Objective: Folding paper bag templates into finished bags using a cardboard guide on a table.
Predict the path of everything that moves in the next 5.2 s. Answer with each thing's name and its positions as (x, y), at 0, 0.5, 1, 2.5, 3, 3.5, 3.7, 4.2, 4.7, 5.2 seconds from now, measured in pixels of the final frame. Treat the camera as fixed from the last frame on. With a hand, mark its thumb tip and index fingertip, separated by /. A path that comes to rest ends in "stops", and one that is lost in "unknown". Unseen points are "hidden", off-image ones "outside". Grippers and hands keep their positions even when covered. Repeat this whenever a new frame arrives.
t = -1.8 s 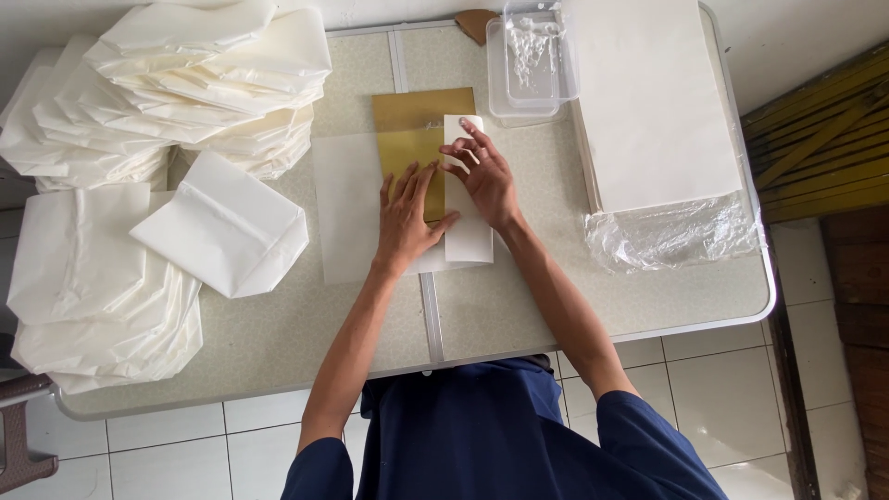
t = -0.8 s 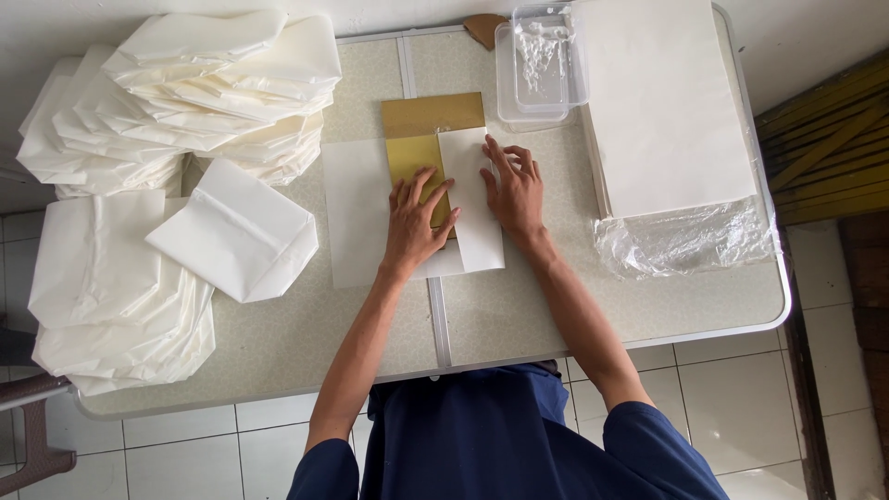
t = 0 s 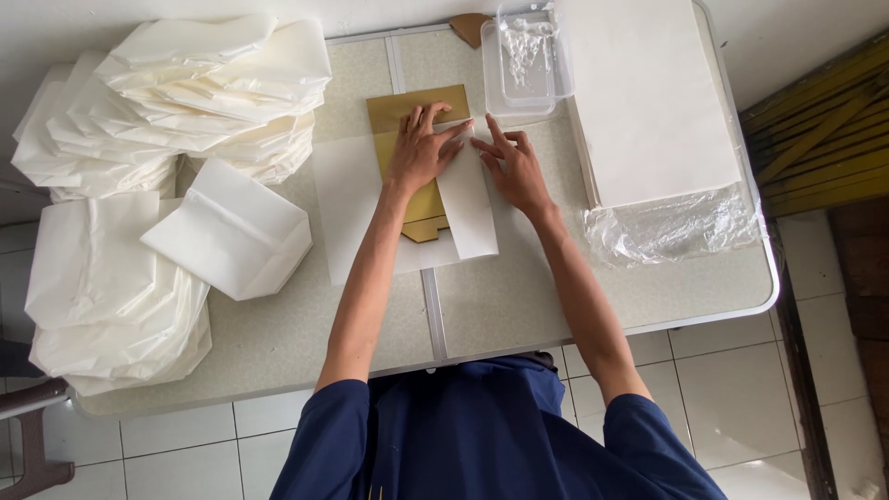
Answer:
left hand: (462, 144)/(467, 129) (458, 137)/(466, 124) (455, 130)/(470, 114) (439, 135)/(461, 111) (443, 192)/(433, 166) (447, 196)/(434, 164) (451, 200)/(434, 163) (453, 199)/(435, 164) (452, 200)/(434, 164) (451, 204)/(423, 154)
right hand: (482, 154)/(485, 116) (484, 235)/(486, 197) (480, 283)/(473, 236) (468, 271)/(485, 216) (489, 198)/(478, 175) (539, 71)/(538, 46) (546, 83)/(524, 37) (546, 87)/(525, 46) (482, 116)/(468, 102) (461, 173)/(435, 143)

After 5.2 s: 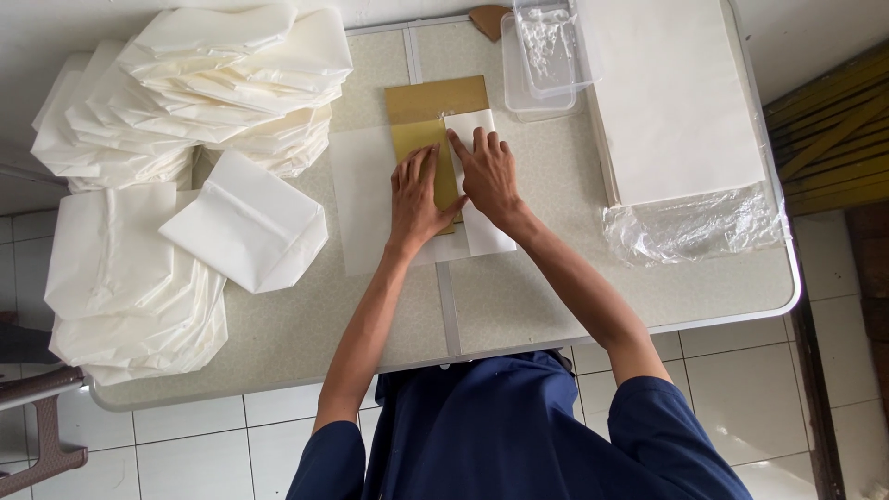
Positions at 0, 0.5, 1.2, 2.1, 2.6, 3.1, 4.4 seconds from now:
right hand: (478, 167)/(452, 136) (478, 146)/(452, 110) (473, 152)/(447, 122) (478, 173)/(449, 137) (490, 158)/(453, 122) (482, 183)/(450, 149) (505, 146)/(468, 102)

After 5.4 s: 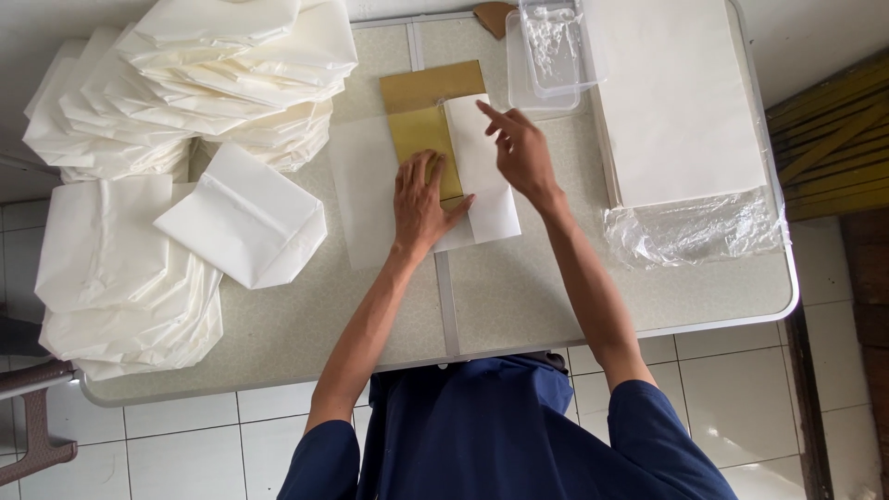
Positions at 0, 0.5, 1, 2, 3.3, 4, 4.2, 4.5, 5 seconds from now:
right hand: (504, 141)/(478, 102) (555, 47)/(554, 16) (557, 58)/(548, 26) (494, 176)/(462, 158) (491, 146)/(451, 123) (490, 133)/(452, 91) (503, 114)/(469, 76) (505, 187)/(467, 180) (493, 152)/(457, 144)

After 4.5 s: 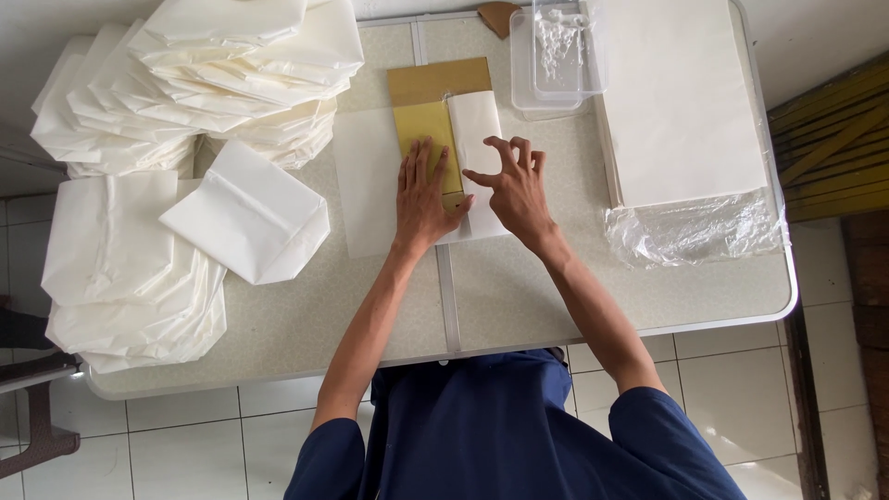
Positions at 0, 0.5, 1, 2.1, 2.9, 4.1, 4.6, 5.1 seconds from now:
left hand: (473, 200)/(449, 150) (474, 199)/(449, 150) (474, 199)/(449, 150) (473, 203)/(448, 147) (476, 196)/(445, 145) (457, 110)/(425, 113) stops
right hand: (506, 187)/(468, 179) (494, 152)/(459, 144) (490, 143)/(454, 117) (481, 178)/(458, 149) (494, 174)/(467, 138) (490, 200)/(471, 172) (488, 209)/(469, 206) (490, 197)/(462, 172)

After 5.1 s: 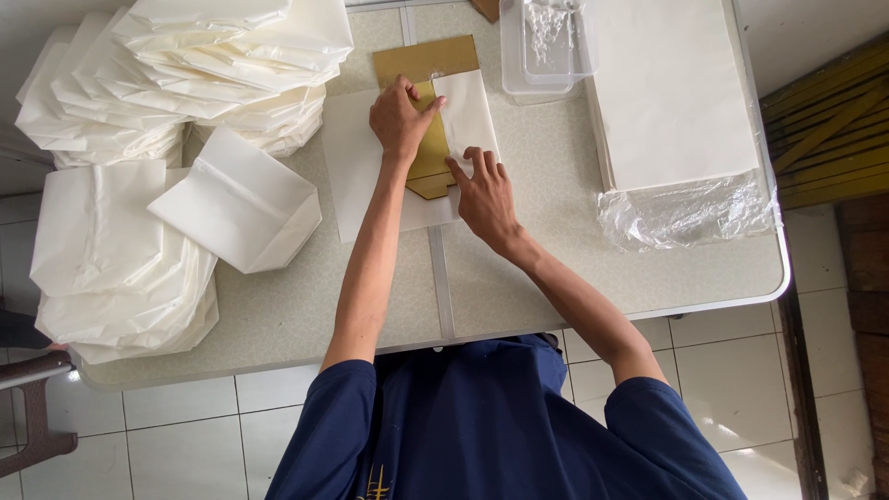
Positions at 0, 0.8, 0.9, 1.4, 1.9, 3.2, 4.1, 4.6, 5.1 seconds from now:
left hand: (443, 97)/(413, 99) (442, 96)/(413, 98) (441, 92)/(413, 95) (441, 90)/(412, 95) (441, 90)/(412, 93) (438, 146)/(429, 116) (440, 145)/(427, 115) (437, 131)/(421, 101) (436, 128)/(423, 98)
right hand: (478, 181)/(450, 157) (483, 179)/(459, 150) (486, 179)/(455, 146) (490, 194)/(463, 166) (481, 172)/(450, 148) (464, 125)/(439, 103) (474, 102)/(431, 72) (479, 131)/(449, 100) (484, 186)/(458, 160)

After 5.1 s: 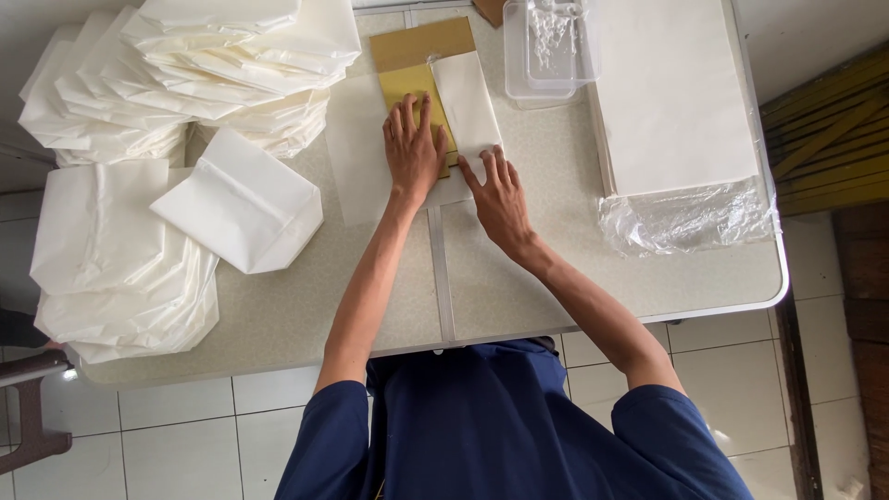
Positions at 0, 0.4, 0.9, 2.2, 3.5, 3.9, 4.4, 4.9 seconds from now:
right hand: (486, 188)/(462, 161) (496, 171)/(466, 139) (476, 142)/(460, 105) (509, 84)/(546, 49) (489, 168)/(467, 169) (495, 169)/(464, 177) (496, 165)/(464, 154) (498, 177)/(459, 186)

